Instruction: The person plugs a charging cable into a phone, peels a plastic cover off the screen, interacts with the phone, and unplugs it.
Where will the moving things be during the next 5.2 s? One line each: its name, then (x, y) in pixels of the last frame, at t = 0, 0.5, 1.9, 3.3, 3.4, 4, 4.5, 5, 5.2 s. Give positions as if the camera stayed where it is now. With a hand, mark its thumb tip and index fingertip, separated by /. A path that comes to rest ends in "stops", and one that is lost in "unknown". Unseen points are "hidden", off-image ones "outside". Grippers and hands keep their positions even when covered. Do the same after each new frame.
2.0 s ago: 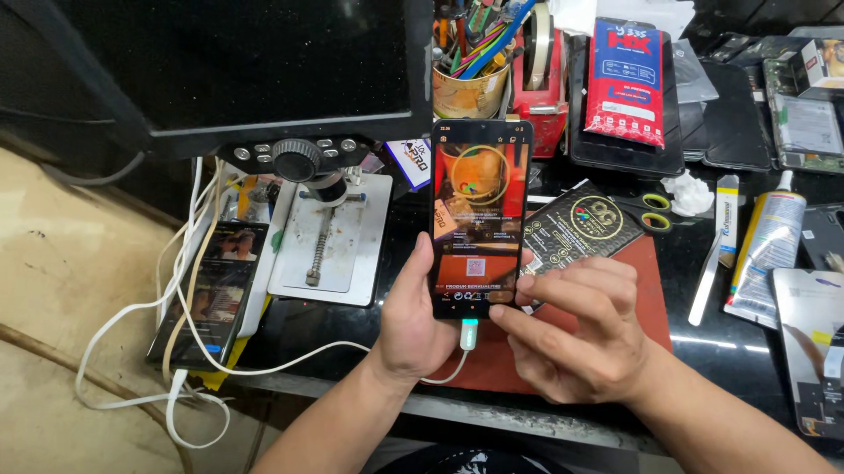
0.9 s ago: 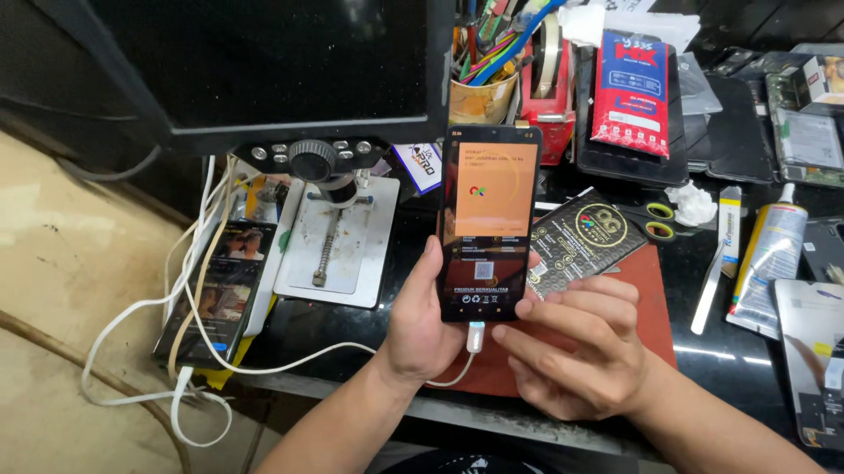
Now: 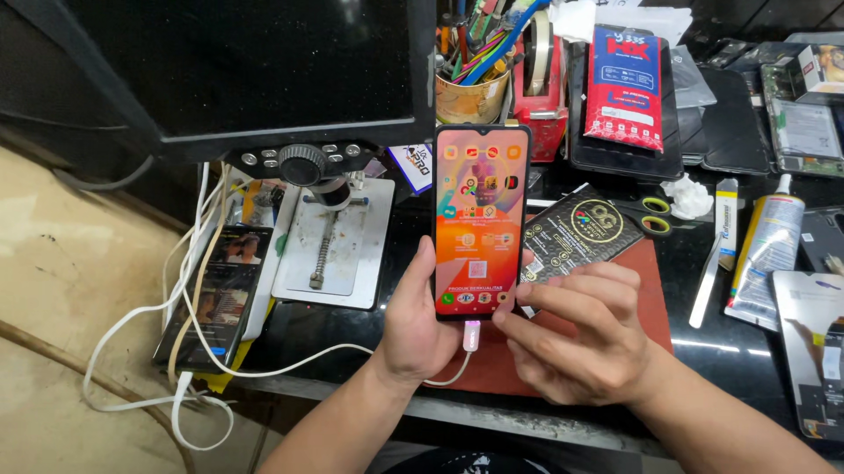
black smartphone: (480, 224) (479, 224) (515, 257) (526, 256) (527, 259) (527, 257) stops
left hand: (424, 238)/(508, 236) (425, 239)/(505, 234) (461, 248)/(544, 267) stops
right hand: (516, 338)/(498, 318) (529, 315)/(515, 289) (590, 246)/(573, 263) (593, 225)/(574, 253) (596, 224)/(578, 255) (595, 226)/(593, 259) (587, 236)/(570, 255) (586, 228)/(568, 249) (584, 229)/(568, 249)

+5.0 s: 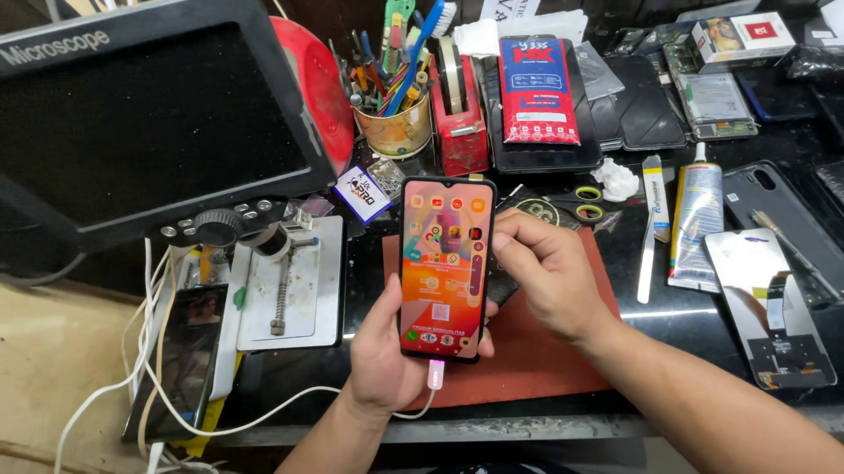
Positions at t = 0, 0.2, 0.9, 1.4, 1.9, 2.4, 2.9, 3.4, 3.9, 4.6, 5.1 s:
black smartphone: (446, 269) (445, 269) (451, 275) (449, 275) (452, 276) (433, 271) (435, 271) (435, 266) (436, 266) (434, 261) (430, 256)
left hand: (394, 276)/(475, 277) (391, 276)/(476, 279) (396, 277)/(478, 283) (396, 280)/(479, 283) (395, 282)/(478, 284) (383, 272)/(467, 278) (384, 273)/(469, 276) (384, 276)/(469, 275) (383, 276)/(466, 276) (378, 278)/(457, 263) (374, 280)/(448, 261)
right hand: (494, 237)/(484, 258) (493, 238)/(486, 258) (508, 228)/(520, 265) (504, 230)/(513, 267) (505, 234)/(509, 271) (490, 253)/(469, 265) (485, 255)/(471, 267) (484, 251)/(468, 261) (485, 254)/(469, 263) (491, 239)/(476, 245) (503, 268)/(484, 240)

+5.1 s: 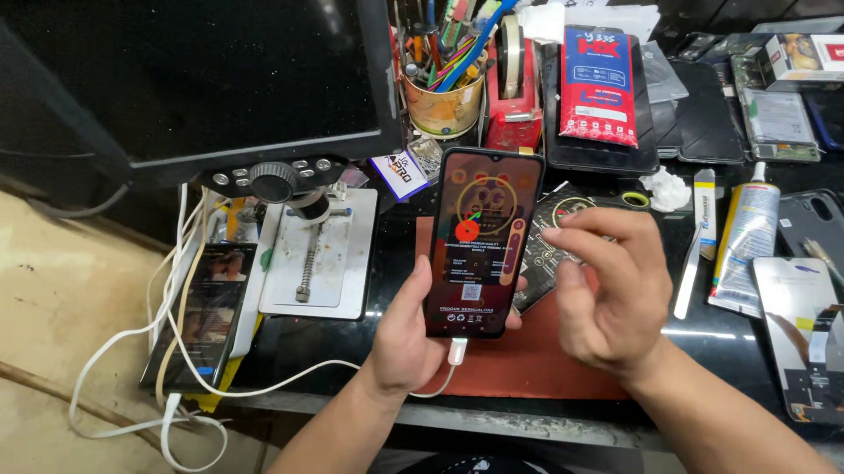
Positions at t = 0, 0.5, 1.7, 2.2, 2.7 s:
black smartphone: (483, 242) (482, 242) (480, 242) (470, 234) (469, 197)
white charging cable: (332, 362) (332, 362) (332, 362) (329, 361) (310, 382)
left hand: (423, 259)/(499, 250) (426, 259)/(495, 255) (423, 257)/(490, 243) (411, 247)/(495, 250) (418, 216)/(504, 212)
right hand: (571, 263)/(553, 232) (517, 296)/(503, 253) (512, 287)/(502, 240) (449, 377)/(441, 375) (431, 409)/(436, 429)

